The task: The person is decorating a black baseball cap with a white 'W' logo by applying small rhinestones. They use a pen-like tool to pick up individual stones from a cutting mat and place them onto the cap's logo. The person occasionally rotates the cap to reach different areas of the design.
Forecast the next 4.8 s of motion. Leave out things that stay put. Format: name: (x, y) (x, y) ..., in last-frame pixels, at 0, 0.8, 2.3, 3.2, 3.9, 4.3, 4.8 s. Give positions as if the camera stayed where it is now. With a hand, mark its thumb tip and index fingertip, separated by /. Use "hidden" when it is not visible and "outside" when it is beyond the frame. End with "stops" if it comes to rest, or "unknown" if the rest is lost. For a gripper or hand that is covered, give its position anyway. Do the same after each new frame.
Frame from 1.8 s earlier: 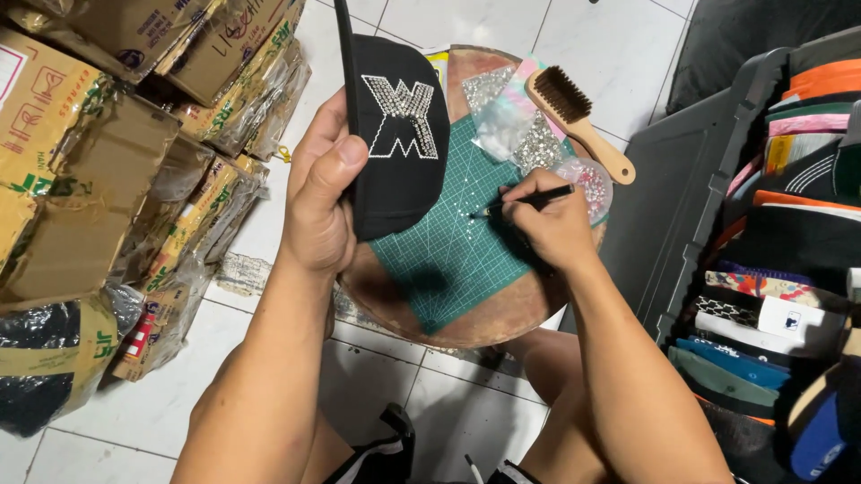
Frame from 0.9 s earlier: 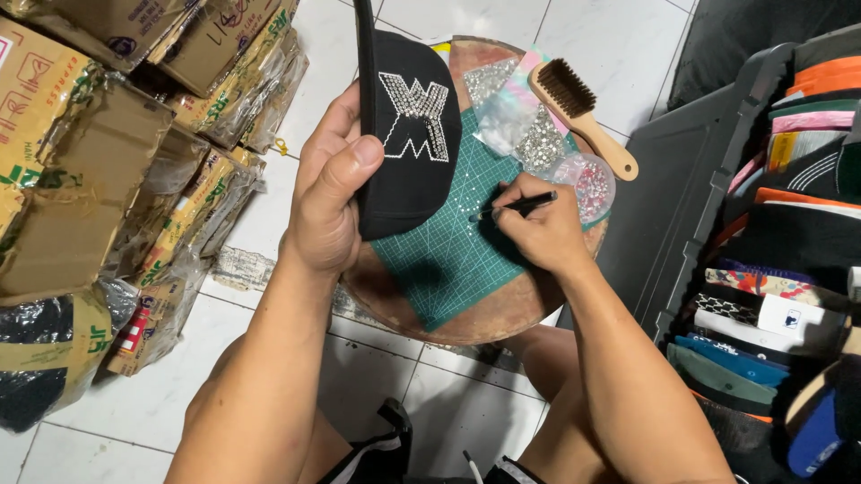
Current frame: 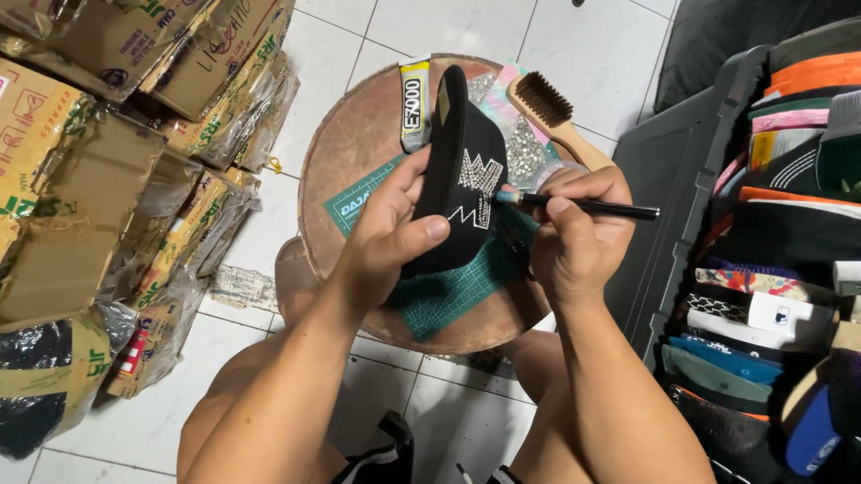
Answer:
black baseball cap with rhinestone logo: (460, 186) (456, 182) (470, 151) (455, 167) (404, 144) (360, 128) (360, 127)
black rhinestone picker pen with blue tip: (579, 206) (558, 211) (647, 211) (599, 189) (603, 187) (524, 204) (507, 220)
left hand: (445, 225)/(459, 140) (456, 227)/(460, 139) (418, 246)/(440, 130) (406, 204)/(425, 121) (343, 165)/(361, 97) (303, 142)/(324, 75) (308, 151)/(331, 76)
right hand: (552, 194)/(562, 196) (525, 199)/(537, 205) (632, 201)/(643, 200) (592, 181)/(588, 153) (595, 178)/(585, 163) (501, 207)/(505, 197) (489, 223)/(486, 225)

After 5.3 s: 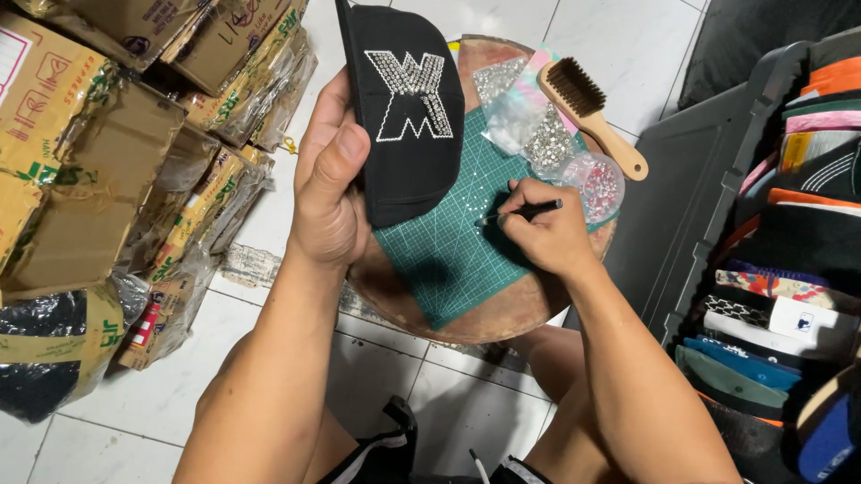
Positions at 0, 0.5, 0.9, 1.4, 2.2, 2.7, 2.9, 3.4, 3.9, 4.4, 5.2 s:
black baseball cap with rhinestone logo: (404, 112) (414, 120) (461, 159) (469, 158) (471, 157) (473, 156) (473, 156) (475, 154) (474, 141) (412, 124) (387, 119)
black rhinestone picker pen with blue tip: (526, 211) (558, 193) (603, 193) (580, 203) (570, 211) (575, 211) (571, 211) (599, 208) (655, 200) (589, 182) (507, 179)
left hand: (357, 135)/(374, 59) (380, 140)/(387, 69) (444, 167)/(442, 112) (447, 170)/(447, 112) (456, 169)/(453, 107) (455, 171)/(454, 108) (455, 172)/(451, 108) (444, 175)/(454, 101) (403, 195)/(430, 108) (355, 150)/(377, 74) (331, 137)/(356, 71)
right hand: (509, 215)/(506, 217) (543, 191)/(547, 193) (586, 183)/(591, 181) (554, 189)/(566, 192) (542, 197)/(553, 200) (544, 198)/(555, 199) (540, 197)/(555, 199) (572, 194)/(584, 194) (648, 195)/(654, 187) (561, 183)/(565, 175) (486, 181)/(487, 173)

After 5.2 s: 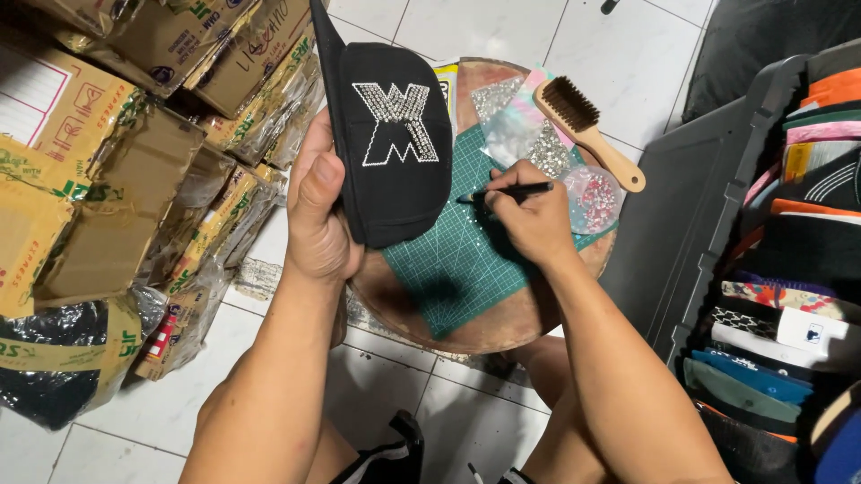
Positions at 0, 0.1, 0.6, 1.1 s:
black rhinestone picker pen with blue tip: (507, 192) (505, 191) (507, 233) (518, 221)
left hand: (335, 154)/(359, 94) (329, 152)/(354, 93) (319, 153)/(347, 91) (312, 156)/(349, 91)
right hand: (487, 195)/(488, 187) (485, 192)/(487, 184) (487, 241)/(485, 232) (506, 225)/(504, 219)

